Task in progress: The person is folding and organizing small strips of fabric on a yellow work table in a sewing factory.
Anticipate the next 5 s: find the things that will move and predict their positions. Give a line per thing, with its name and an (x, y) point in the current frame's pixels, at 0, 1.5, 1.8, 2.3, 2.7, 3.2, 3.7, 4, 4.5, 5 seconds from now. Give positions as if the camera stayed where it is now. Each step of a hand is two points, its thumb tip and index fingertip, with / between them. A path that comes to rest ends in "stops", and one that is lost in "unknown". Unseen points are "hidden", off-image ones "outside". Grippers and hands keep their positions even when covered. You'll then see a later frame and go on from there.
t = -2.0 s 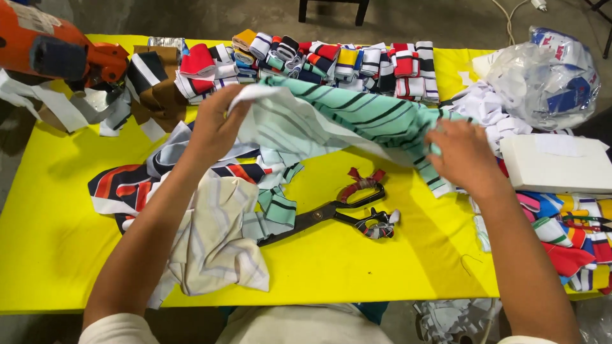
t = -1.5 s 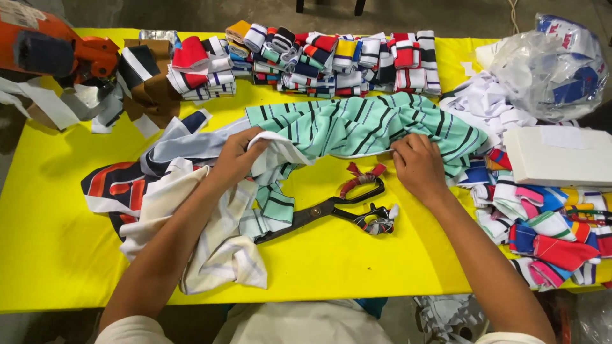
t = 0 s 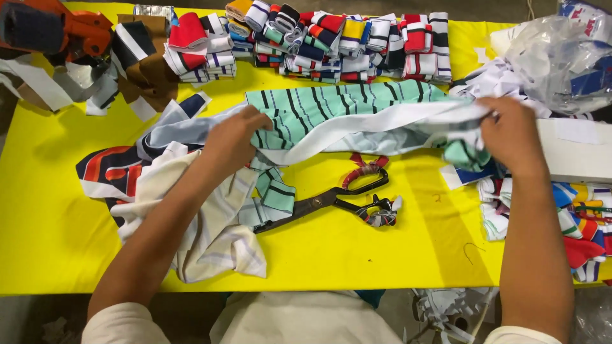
mint green fabric strip with black stripe: (274, 191) (225, 121) (313, 132) (342, 100) (337, 84) (330, 87) (270, 78) (274, 65) (256, 117) (324, 101)
large mint green striped cloth with white edge: (359, 119) (362, 126) (371, 159) stops
left hand: (250, 148)/(271, 132) (188, 54)/(189, 60) (333, 99)/(338, 101) (335, 118)/(326, 120) (307, 108)/(315, 100) (325, 85)/(335, 32) (217, 15)/outside (65, 5)/outside (230, 24)/outside (351, 146)/(343, 60)
right hand: (491, 126)/(471, 108) (350, 165)/(350, 151) (344, 121)/(336, 58) (416, 86)/(385, 52) (430, 54)/(427, 55) (338, 133)/(325, 107) (379, 163)/(411, 151) (448, 114)/(442, 108) (385, 72)/(387, 67) (340, 96)/(342, 116)

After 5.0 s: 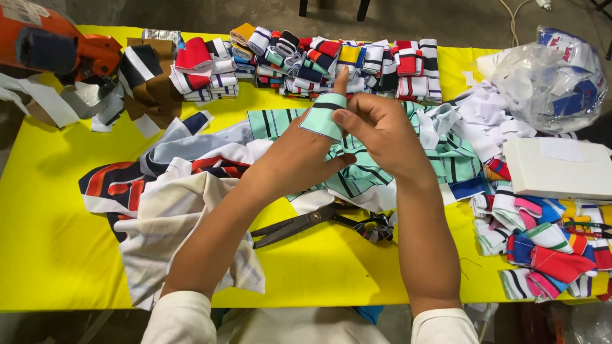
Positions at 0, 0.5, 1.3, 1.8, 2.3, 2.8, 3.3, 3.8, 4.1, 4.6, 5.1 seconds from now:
mint green fabric strip with black stripe: (325, 115) (357, 112) (392, 147) (356, 163) (353, 149) (344, 140) (340, 139) (342, 137) (344, 130) (345, 123) (344, 119)
left hand: (349, 157)/(342, 78) (323, 146)/(329, 104) (296, 154)/(303, 100) (352, 148)/(355, 138) (348, 131)/(352, 112) (341, 116)/(351, 111) (339, 116)/(348, 111) (340, 118)/(349, 115) (340, 123)/(347, 116) (336, 124)/(339, 112) (337, 126)/(342, 103)
right hand: (339, 111)/(341, 129) (420, 89)/(411, 94) (529, 64)/(529, 72) (368, 139)/(352, 140) (366, 129)/(355, 123) (358, 121)/(347, 122) (357, 121)/(348, 125) (360, 119)/(349, 126) (355, 124)/(346, 124) (353, 125)/(349, 113) (350, 115)/(345, 106)

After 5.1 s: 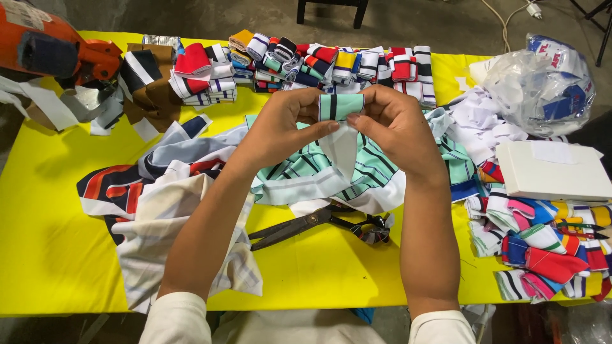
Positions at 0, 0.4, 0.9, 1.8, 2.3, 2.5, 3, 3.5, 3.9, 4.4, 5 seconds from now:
mint green fabric strip with black stripe: (340, 119) (341, 135) (341, 135) (343, 123) (338, 112) (335, 112) (331, 110) (335, 105) (335, 106) (336, 101) (336, 133)
left hand: (334, 126)/(339, 104) (322, 118)/(344, 110) (320, 117)/(342, 114) (334, 113)/(338, 109) (329, 107)/(336, 97) (325, 100)/(333, 92) (319, 95)/(324, 87) (334, 96)/(339, 86) (331, 96)/(337, 87) (341, 103)/(341, 81) (316, 121)/(340, 93)
right hand: (346, 116)/(341, 106) (360, 117)/(353, 110) (361, 114)/(348, 117) (355, 104)/(350, 96) (348, 101)/(340, 90) (338, 106)/(335, 110) (330, 106)/(322, 104) (335, 105)/(329, 93) (340, 105)/(331, 95) (342, 96)/(339, 86) (356, 116)/(345, 109)

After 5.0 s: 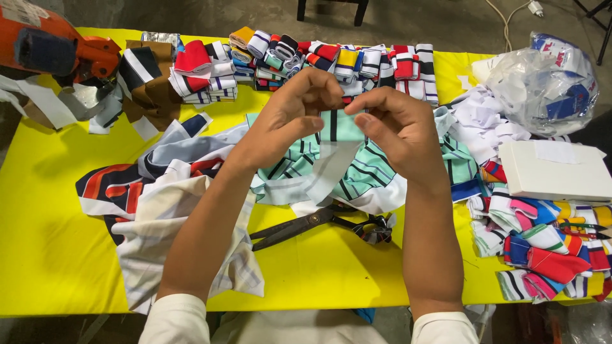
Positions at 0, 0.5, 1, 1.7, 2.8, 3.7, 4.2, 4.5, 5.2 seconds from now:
mint green fabric strip with black stripe: (338, 134) (330, 104) (327, 102) (338, 105) (331, 118) (258, 84) (277, 71) (263, 68) (259, 75)
left hand: (319, 121)/(342, 93) (324, 86)/(324, 86) (324, 87)/(320, 82) (331, 95)/(337, 109) (310, 95)/(337, 87) (226, 38)/(226, 36) (187, 32)/(190, 30) (122, 15)/(131, 18) (53, 22)/(60, 20)
right hand: (359, 116)/(348, 109) (346, 112)/(373, 47) (344, 103)/(343, 65) (350, 95)/(344, 101) (353, 100)/(347, 94) (300, 170)/(291, 172) (388, 115)/(395, 128) (405, 143)/(399, 106) (445, 120)/(451, 111)

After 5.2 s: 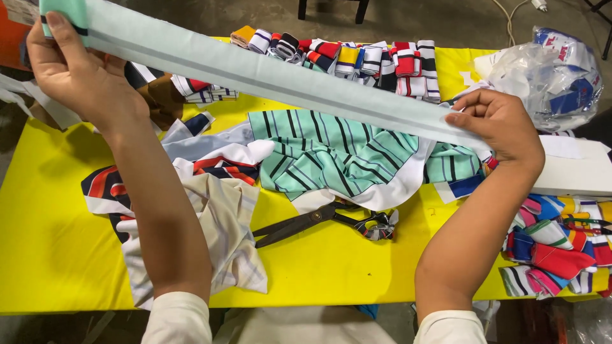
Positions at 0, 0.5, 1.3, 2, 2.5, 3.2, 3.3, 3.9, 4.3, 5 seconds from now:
mint green fabric strip with black stripe: (258, 75) (314, 101) (335, 102) (335, 103) (338, 117) (372, 94) (377, 93) (404, 115) (343, 119) (344, 101)
left hand: (54, 25)/(61, 23) (308, 82)/(306, 77) (335, 108)/(334, 98) (328, 101)/(335, 91) (327, 105)/(343, 85) (356, 140)/(355, 95) (348, 140)/(352, 90) (305, 147)/(318, 87) (343, 125)/(343, 93) (333, 107)/(336, 91)
right hand: (446, 118)/(453, 109) (362, 126)/(364, 84) (342, 101)/(338, 100) (348, 106)/(341, 94) (354, 106)/(350, 94) (405, 70)/(410, 68) (429, 62)/(435, 62) (502, 58)/(510, 58) (354, 116)/(351, 106) (348, 109)/(346, 98)

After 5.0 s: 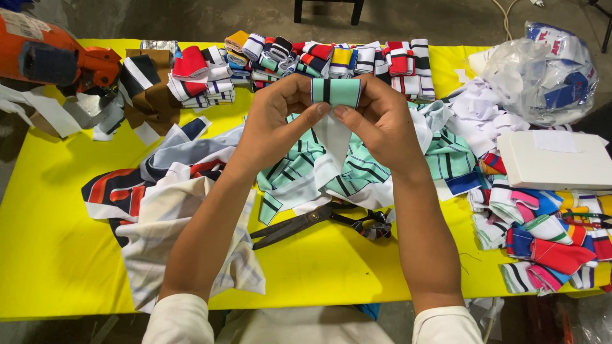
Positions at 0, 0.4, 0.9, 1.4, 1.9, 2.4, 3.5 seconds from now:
mint green fabric strip with black stripe: (336, 100) (339, 120) (334, 117) (328, 108) (327, 108) (329, 97) (335, 123)
left hand: (325, 106)/(327, 91) (321, 110)/(330, 101) (326, 101)/(331, 92) (318, 97)/(320, 87) (319, 96)/(321, 86) (323, 99)/(319, 80) (315, 111)/(335, 103)
right hand: (339, 108)/(337, 98) (349, 109)/(347, 103) (341, 109)/(339, 99) (341, 101)/(332, 100) (347, 101)/(333, 74) (337, 102)/(330, 94) (349, 108)/(345, 105)

